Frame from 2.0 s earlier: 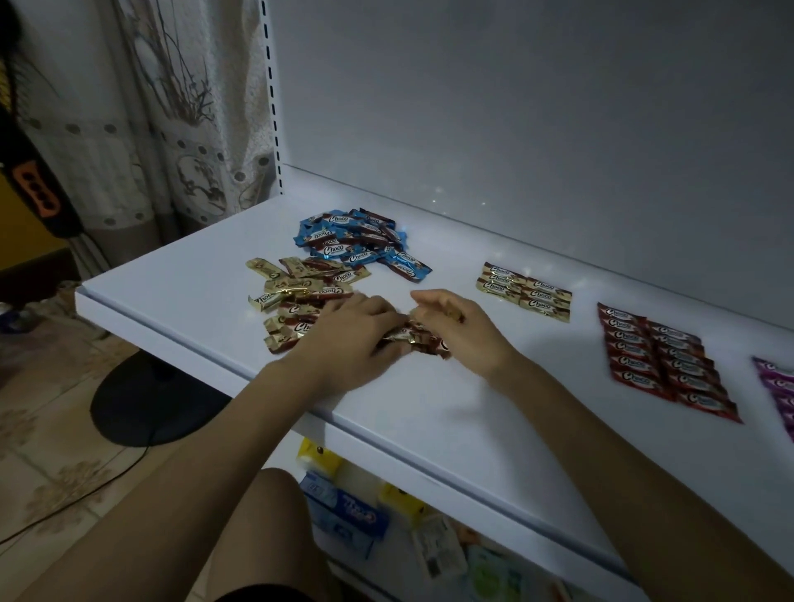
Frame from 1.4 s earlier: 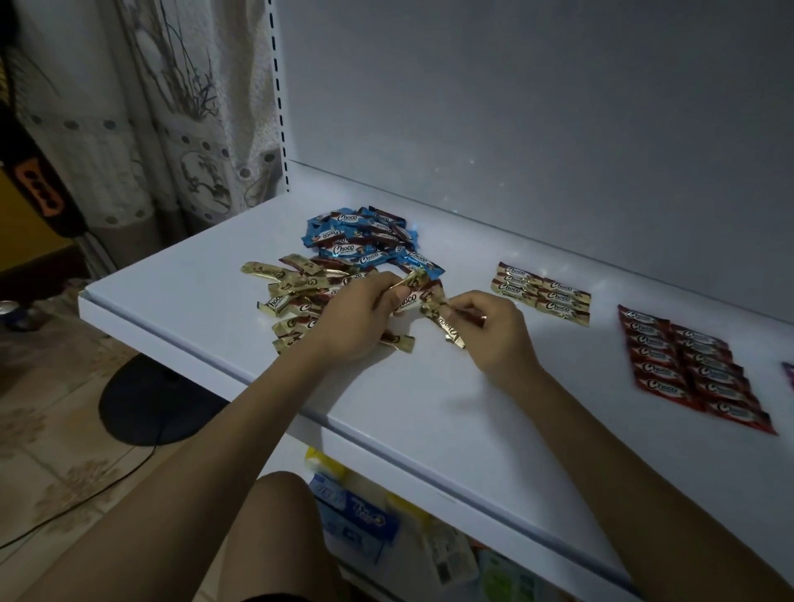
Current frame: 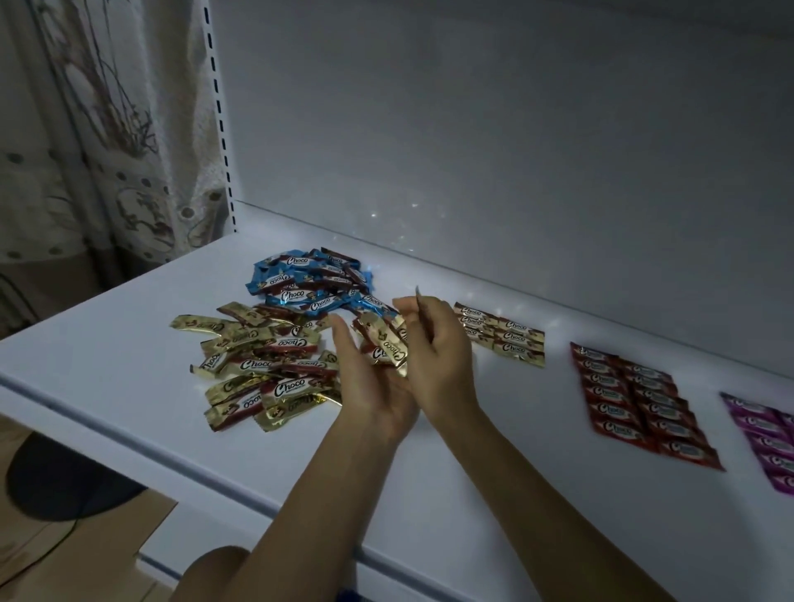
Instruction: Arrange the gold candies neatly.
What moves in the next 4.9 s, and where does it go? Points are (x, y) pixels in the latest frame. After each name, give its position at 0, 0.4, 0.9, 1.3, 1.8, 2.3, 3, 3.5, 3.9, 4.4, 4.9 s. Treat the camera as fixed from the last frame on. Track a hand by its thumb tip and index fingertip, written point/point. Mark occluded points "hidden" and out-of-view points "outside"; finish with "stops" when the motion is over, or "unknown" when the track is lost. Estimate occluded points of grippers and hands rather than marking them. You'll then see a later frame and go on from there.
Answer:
bunch of gold candies: (382, 341) (414, 354) (399, 356) (401, 358) (404, 356) (403, 357) (404, 355) (403, 354) (419, 347) (411, 335) (442, 343)
gold Choco candy: (422, 310) (500, 316) (485, 386) (474, 407) (468, 401) (470, 377) (468, 345) (467, 344) (468, 344) (484, 349) (484, 349)
left hand: (349, 306)/(408, 306) (425, 329)/(433, 326) (411, 320)/(420, 324) (413, 322)/(425, 327) (411, 321)/(431, 325) (409, 324)/(428, 328) (411, 326)/(421, 313) (418, 322)/(432, 327) (439, 321)/(453, 327) (427, 319)/(442, 333) (463, 339)/(481, 362)
right hand: (411, 314)/(395, 302) (473, 314)/(458, 317) (465, 390)/(476, 358) (461, 419)/(469, 378) (475, 397)/(458, 383) (482, 396)/(473, 387) (446, 374)/(449, 349) (443, 376)/(446, 352) (471, 358)/(459, 335) (428, 385)/(447, 385) (470, 364)/(475, 371)

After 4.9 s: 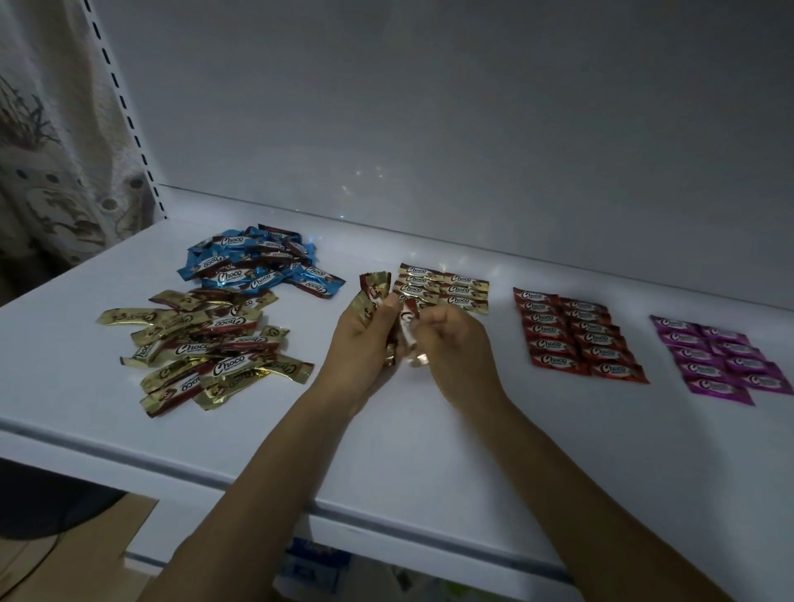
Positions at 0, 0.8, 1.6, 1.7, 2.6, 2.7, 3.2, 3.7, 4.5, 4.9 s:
bunch of gold candies: (375, 302) (392, 305) (378, 299) (378, 296) (371, 304) (371, 304) (372, 305) (377, 307) (343, 302) (348, 304)
gold Choco candy: (411, 329) (457, 322) (458, 314) (468, 312) stops
gold Choco candy: hidden hidden hidden hidden (415, 305) (418, 304) (418, 301) (436, 299) (403, 322) (401, 320)
left hand: (396, 295)/(415, 315) (406, 296)/(416, 324) (392, 295)/(405, 315) (391, 295)/(397, 307) (386, 293)/(405, 303) (387, 292)/(406, 308) (390, 297)/(406, 296) (402, 302)/(409, 314) (365, 284)/(379, 295) (368, 290)/(381, 303)
right hand: (407, 318)/(412, 324) (476, 324)/(462, 322) (469, 330)/(456, 320) (450, 311)/(447, 315) (435, 311)/(431, 305) (438, 308)/(435, 305) (436, 308)/(428, 297) (448, 301)/(459, 286) (406, 350)/(414, 335) (396, 348)/(400, 337)

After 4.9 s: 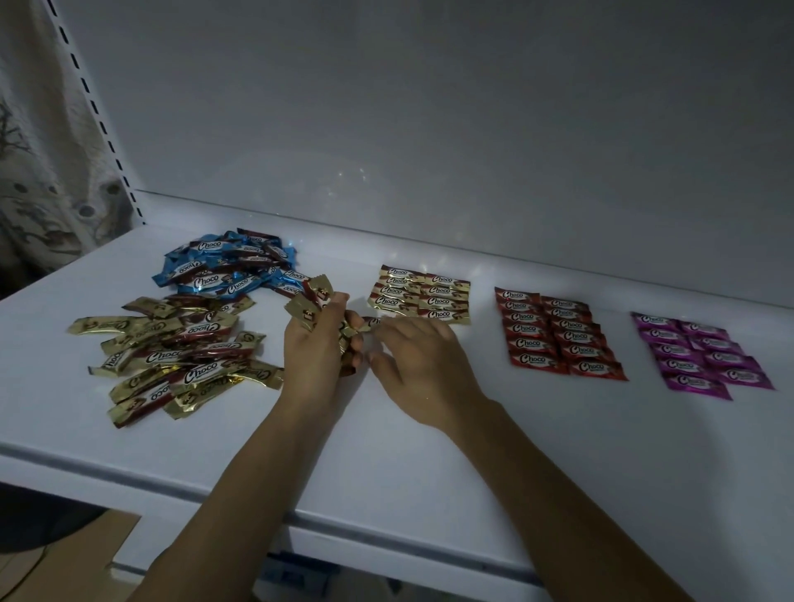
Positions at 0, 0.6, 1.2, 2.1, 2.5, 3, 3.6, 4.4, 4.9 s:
bunch of gold candies: (320, 308) (323, 308) (334, 307) (348, 321) (348, 320) (346, 319) (340, 309) (346, 329) (354, 328)
gold Choco candy: (376, 323) (382, 315) (393, 318) stops
gold Choco candy: hidden hidden hidden hidden hidden hidden hidden (392, 309) (454, 324)
left hand: (340, 293)/(353, 306) (344, 294)/(355, 297) (361, 296)/(374, 307) (375, 312)/(383, 310) (376, 309)/(386, 312) (373, 302)/(384, 311) (363, 288)/(389, 304) (369, 300)/(384, 296) (379, 310)/(398, 307)
right hand: (372, 351)/(378, 339) (385, 341)/(391, 301) (419, 333)/(423, 311) (452, 324)/(450, 311) (462, 321)/(453, 312) (450, 331)/(444, 335) (365, 347)/(358, 333) (405, 311)/(414, 293) (464, 287)/(463, 290)

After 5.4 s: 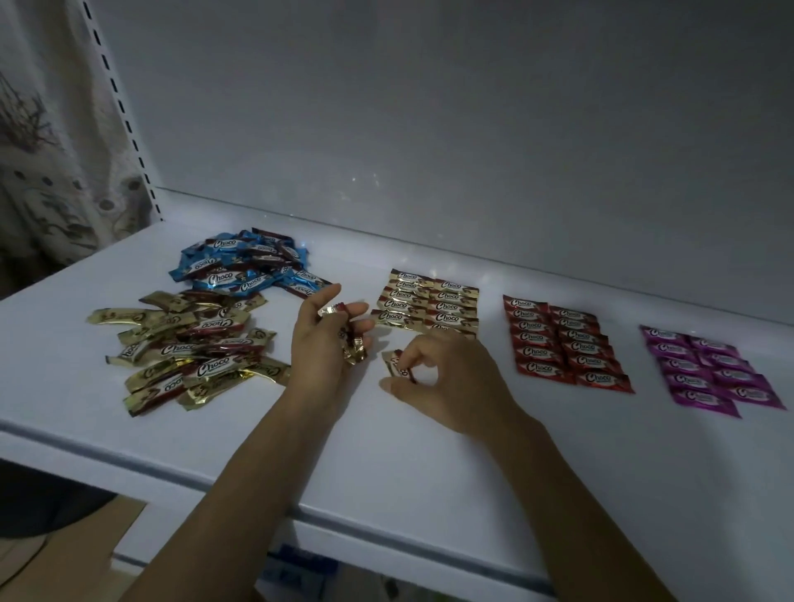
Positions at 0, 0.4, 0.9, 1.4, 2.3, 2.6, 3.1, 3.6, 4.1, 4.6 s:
bunch of gold candies: (344, 333) (340, 327) (346, 332) (381, 341) hidden hidden hidden hidden hidden hidden
gold Choco candy: (398, 365) (398, 348) (392, 336) (396, 335) (403, 335) stops
gold Choco candy: hidden hidden hidden (398, 328) (441, 349) (441, 355) (438, 348) (441, 347) (443, 344) (456, 347)
gold Choco candy: hidden hidden hidden hidden (367, 330) hidden hidden hidden hidden (391, 339)
left hand: (344, 309)/(344, 281) (319, 280)/(353, 282) (335, 278)/(370, 282) (372, 296)/(408, 296) (387, 314)/(391, 304) (399, 344)/(408, 339) (399, 356)/(393, 360) (399, 351)/(395, 350) (397, 349)/(396, 344) (379, 308)/(408, 295)
right hand: (382, 380)/(400, 368) (412, 369)/(396, 351) (394, 349)/(386, 328) (393, 332)/(408, 336) (446, 342)/(426, 331) (459, 363)/(445, 356) (458, 372)/(442, 351) (460, 369)/(453, 356) (435, 365)/(450, 348) (383, 359)/(391, 356)

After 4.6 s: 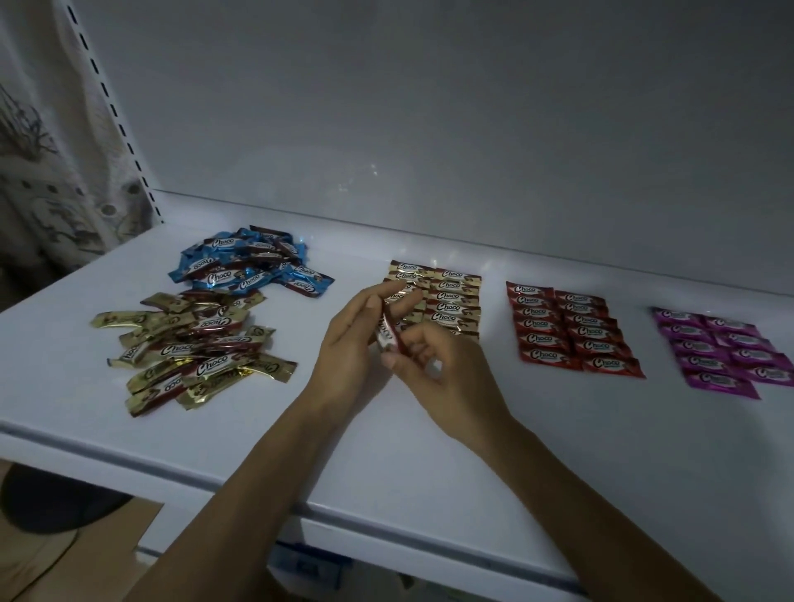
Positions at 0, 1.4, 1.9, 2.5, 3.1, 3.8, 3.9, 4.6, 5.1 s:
handful of gold candies: hidden hidden hidden (221, 347) (247, 322) (266, 292) (265, 292) (198, 297) (194, 269)
gold Choco candy: hidden hidden hidden hidden hidden (232, 341) (232, 341) (245, 334) (261, 314)
left hand: (374, 300)/(404, 285) (374, 329)/(366, 321) (310, 336)/(308, 323) (243, 369)/(227, 303) (250, 331)/(247, 298) (276, 295)/(263, 261) (273, 290)/(252, 265) (212, 280)/(206, 276) (186, 246)/(215, 267)
right hand: (379, 352)/(388, 348) (404, 374)/(396, 356) (371, 368)/(374, 347) (250, 347)/(241, 298) (271, 318)/(246, 294) (284, 274)/(263, 287) (280, 271)/(264, 288) (244, 338)/(253, 325) (259, 313)/(271, 302)

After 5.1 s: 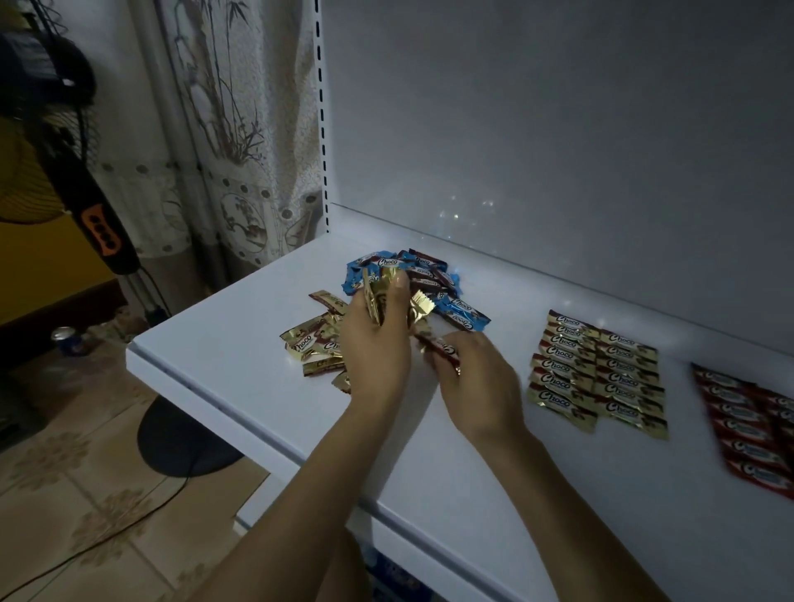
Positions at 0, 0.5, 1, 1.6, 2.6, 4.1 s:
handful of gold candies: (395, 295) (447, 305) (447, 309) (496, 356) (531, 379) (506, 361)
gold Choco candy: (438, 349) (463, 322) hidden hidden hidden hidden
gold Choco candy: hidden hidden hidden (522, 377) (633, 410) (563, 404)
left hand: (396, 275)/(409, 296) (434, 296)/(480, 291) (449, 312)/(470, 304) (519, 352)/(534, 365) (538, 384)/(540, 385) (532, 364)/(534, 386)
right hand: (431, 346)/(439, 335) (451, 316)/(454, 295) (448, 318)/(453, 291) (540, 350)/(539, 349) (674, 425)/(667, 415) (595, 419)/(600, 412)

